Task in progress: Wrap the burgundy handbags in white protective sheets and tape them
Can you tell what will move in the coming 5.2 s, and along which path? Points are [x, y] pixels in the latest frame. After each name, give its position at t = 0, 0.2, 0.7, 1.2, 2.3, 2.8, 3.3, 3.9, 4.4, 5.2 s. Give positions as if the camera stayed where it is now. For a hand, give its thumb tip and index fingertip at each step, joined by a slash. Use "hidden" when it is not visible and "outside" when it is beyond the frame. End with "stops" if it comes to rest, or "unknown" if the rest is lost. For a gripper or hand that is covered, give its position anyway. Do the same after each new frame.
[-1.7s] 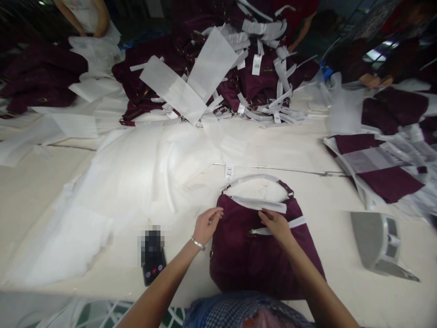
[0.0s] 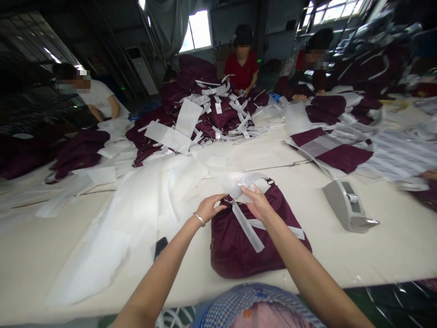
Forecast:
burgundy handbag: [256, 235] [255, 238] [253, 239] [266, 252] [261, 254] [259, 253] [253, 250] [254, 248] [255, 254] [261, 255]
small white foam sheet: [244, 188] [243, 188] [238, 187] [266, 184] [273, 195] [270, 195] [262, 191] [264, 189] [253, 196] [252, 199]
left hand: [227, 206]/[228, 195] [221, 203]/[223, 203] [230, 200]/[229, 194] [244, 196]/[247, 192] [254, 205]/[251, 190] [255, 208]/[251, 191] [236, 190]/[231, 178] [256, 196]/[259, 194] [250, 201]/[248, 197] [250, 206]/[250, 202]
right hand: [242, 187]/[240, 180] [241, 189]/[240, 179] [242, 190]/[241, 179] [270, 186]/[268, 176] [262, 206]/[260, 194] [260, 203]/[255, 194] [259, 200]/[258, 191] [264, 197]/[264, 191] [268, 208]/[259, 195] [260, 204]/[254, 207]

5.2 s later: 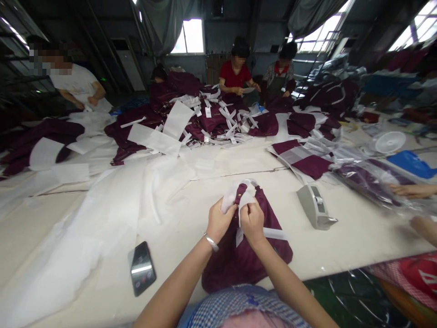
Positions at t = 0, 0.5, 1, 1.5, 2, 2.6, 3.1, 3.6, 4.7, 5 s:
burgundy handbag: [244, 251] [258, 248] [267, 246] [268, 240] [264, 239] [265, 240] [267, 242] [259, 245] [263, 243] [258, 245]
small white foam sheet: [238, 199] [236, 198] [242, 203] [240, 208] [238, 208] [235, 212] [233, 211] [229, 208] [228, 209] [229, 212]
piece of clear tape: hidden hidden hidden hidden hidden hidden hidden hidden [335, 238] [265, 225]
left hand: [236, 205]/[236, 201] [239, 205]/[239, 201] [239, 208]/[237, 208] [233, 222]/[233, 208] [240, 228]/[236, 209] [237, 221]/[226, 208] [231, 221]/[224, 210] stops
right hand: [245, 203]/[240, 206] [244, 194]/[239, 200] [245, 207]/[242, 211] [240, 211]/[239, 217] [238, 213]/[233, 216] [241, 216]/[239, 218] [237, 216]/[232, 212] [334, 213]/[333, 213] [329, 229]/[331, 234] [271, 223]/[265, 225]

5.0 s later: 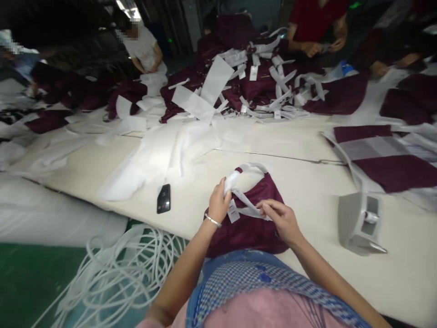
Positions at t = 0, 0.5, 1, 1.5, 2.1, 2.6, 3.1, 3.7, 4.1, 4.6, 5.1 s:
burgundy handbag: [247, 220] [246, 222] [248, 224] [250, 224] [246, 224] [255, 220] [245, 218] [211, 198] [205, 197] [219, 195] [228, 203]
small white foam sheet: [231, 182] [232, 184] [235, 185] [233, 187] [235, 188] [240, 187] [218, 179] [211, 158] [211, 158] [211, 158] hidden
small white foam sheet: hidden hidden hidden hidden hidden hidden [270, 158] [270, 158] [266, 157] [284, 164] [297, 184]
piece of clear tape: [258, 206] [229, 190] [231, 191] [231, 192] [235, 190] hidden hidden hidden hidden hidden hidden
left hand: [231, 191]/[227, 177] [229, 193]/[225, 178] [230, 196]/[227, 180] [231, 197]/[228, 183] [233, 200]/[228, 178] [236, 201]/[229, 180] [221, 184]/[211, 170] [242, 163]/[240, 167] [256, 184]/[254, 183] [259, 168]/[258, 161] [268, 185]/[265, 174]
right hand: [266, 206]/[260, 206] [229, 189]/[230, 198] [235, 195]/[235, 203] [235, 193]/[233, 200] [239, 188]/[240, 191] [233, 189]/[230, 192] [263, 182]/[262, 179] [276, 183]/[272, 181] [267, 167]/[268, 157] [285, 172]/[282, 171] [278, 184]/[272, 177]

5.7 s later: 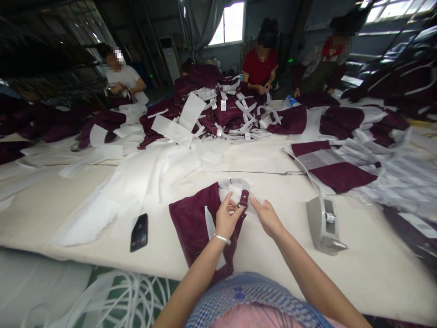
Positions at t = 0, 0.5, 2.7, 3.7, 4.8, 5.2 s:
burgundy handbag: [203, 230] [207, 230] [200, 229] [192, 228] [192, 225] [195, 228]
small white foam sheet: [246, 198] [244, 196] [219, 201] [222, 208] [229, 211] [223, 212]
piece of clear tape: hidden hidden hidden hidden [332, 248] [324, 253]
left hand: [244, 209]/[232, 193] [241, 202]/[244, 195] unknown
right hand: [249, 196]/[243, 194] [245, 200]/[243, 194] [228, 208]/[229, 205] [294, 220]/[292, 215] [335, 251]/[337, 254] [321, 249]/[325, 252]

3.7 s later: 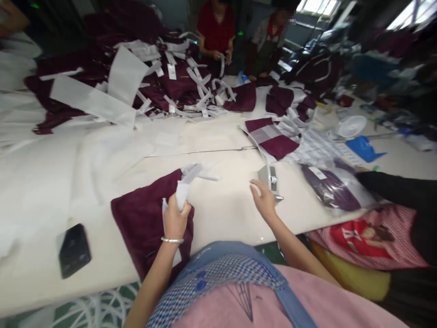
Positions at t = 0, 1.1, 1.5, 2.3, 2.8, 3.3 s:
small white foam sheet: [182, 193] [189, 194] [190, 194] [190, 198] [196, 198] [203, 197]
piece of clear tape: hidden [276, 202] [272, 207] [194, 201] [199, 199] [202, 199]
left hand: [187, 202]/[182, 195] [193, 202]/[188, 193] [192, 202]/[188, 193] [193, 206]/[190, 193] [197, 209]/[189, 191] [205, 208]/[191, 189]
right hand: [251, 188]/[250, 184] [278, 203]/[279, 205] [270, 205]/[272, 206] [194, 202]/[196, 207] [198, 201]/[193, 204] [201, 197]/[197, 195]

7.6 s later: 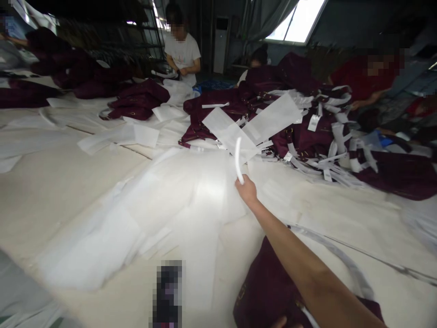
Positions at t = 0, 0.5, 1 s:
curved white foam strip: [238, 160] [292, 166] [391, 192]
long white foam sheet: [222, 202] [286, 199] [327, 206]
right hand: [237, 180]/[237, 180] [306, 190]/[310, 188] [347, 189]/[344, 177]

